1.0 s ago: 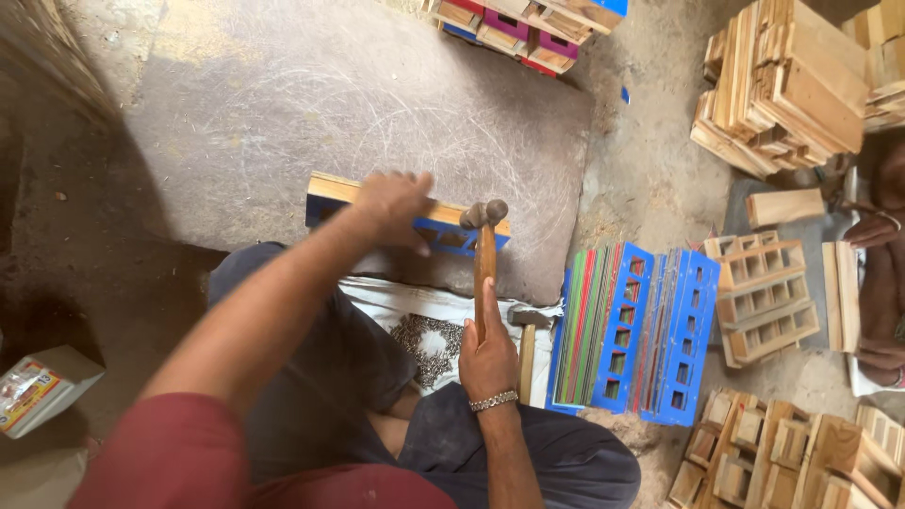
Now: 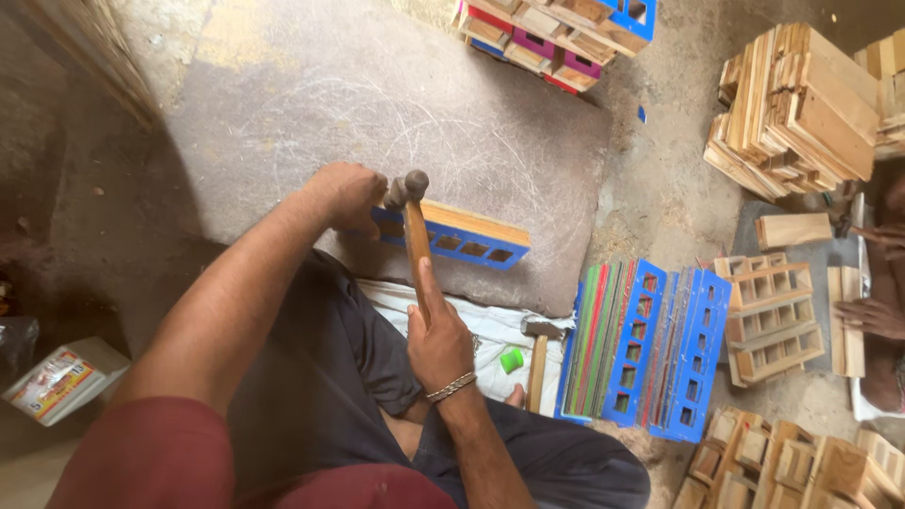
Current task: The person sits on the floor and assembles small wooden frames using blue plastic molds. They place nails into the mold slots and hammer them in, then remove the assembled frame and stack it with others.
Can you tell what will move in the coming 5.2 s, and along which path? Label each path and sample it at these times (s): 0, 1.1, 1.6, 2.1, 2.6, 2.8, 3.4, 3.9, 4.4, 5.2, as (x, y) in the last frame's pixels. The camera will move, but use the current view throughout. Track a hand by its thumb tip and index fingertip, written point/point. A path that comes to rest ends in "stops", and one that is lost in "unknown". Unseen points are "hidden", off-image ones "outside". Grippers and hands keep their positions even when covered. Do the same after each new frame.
ball-peen hammer with wooden handle: (419, 247) (524, 333) (529, 334) (528, 333) (526, 325) (527, 322) (527, 303) (513, 258) stops
wooden frame with blue slotted panel: (441, 236) (411, 218) stops
left hand: (368, 235)/(370, 198) (441, 312)/(445, 285) (450, 391)/(458, 376) (465, 276)/(469, 273) (489, 215)/(493, 214) (490, 219)/(495, 216) (490, 217)/(499, 204) (484, 213)/(483, 183) stops
right hand: (410, 309)/(426, 256) (508, 349)/(533, 329) (509, 354)/(537, 333) (510, 347)/(535, 328) (511, 339)/(534, 322) (516, 336)/(536, 319) (503, 341)/(540, 312) (495, 302)/(523, 267) stops

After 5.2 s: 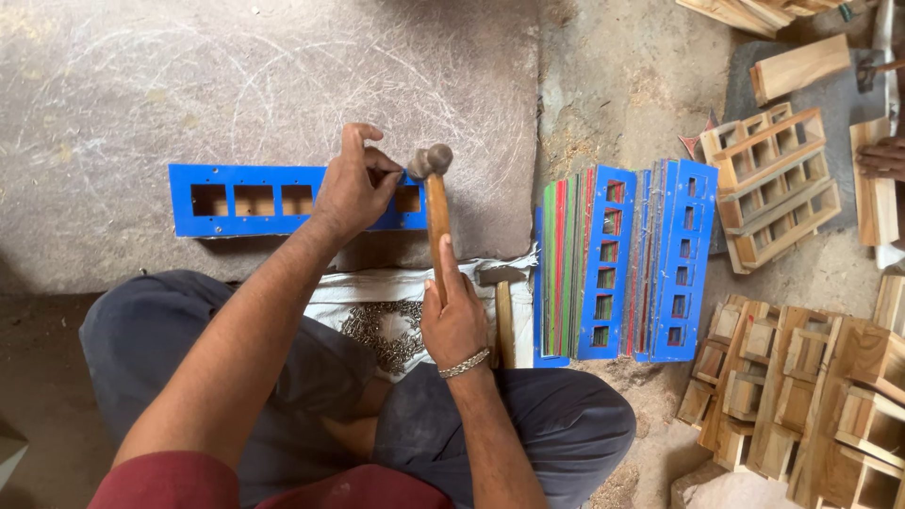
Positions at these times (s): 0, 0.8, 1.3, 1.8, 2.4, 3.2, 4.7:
ball-peen hammer with wooden handle: (438, 223) (452, 217) (469, 312) (483, 346) (442, 350) (444, 343) (365, 214)
wooden frame with blue slotted panel: (300, 199) (300, 199) (300, 199) (398, 212) (392, 192) stops
left hand: (393, 173)/(376, 133) (380, 166)/(372, 134) (373, 177)/(365, 127) (309, 233)/(321, 143) (390, 386)/(393, 366) (334, 240)/(339, 233) (311, 159)/(285, 116)
right hand: (429, 285)/(453, 237) (435, 273)/(463, 233) (442, 337)/(480, 299) (459, 359)/(486, 325) (428, 366)/(455, 327) (429, 356)/(452, 314) (359, 275)/(382, 220)

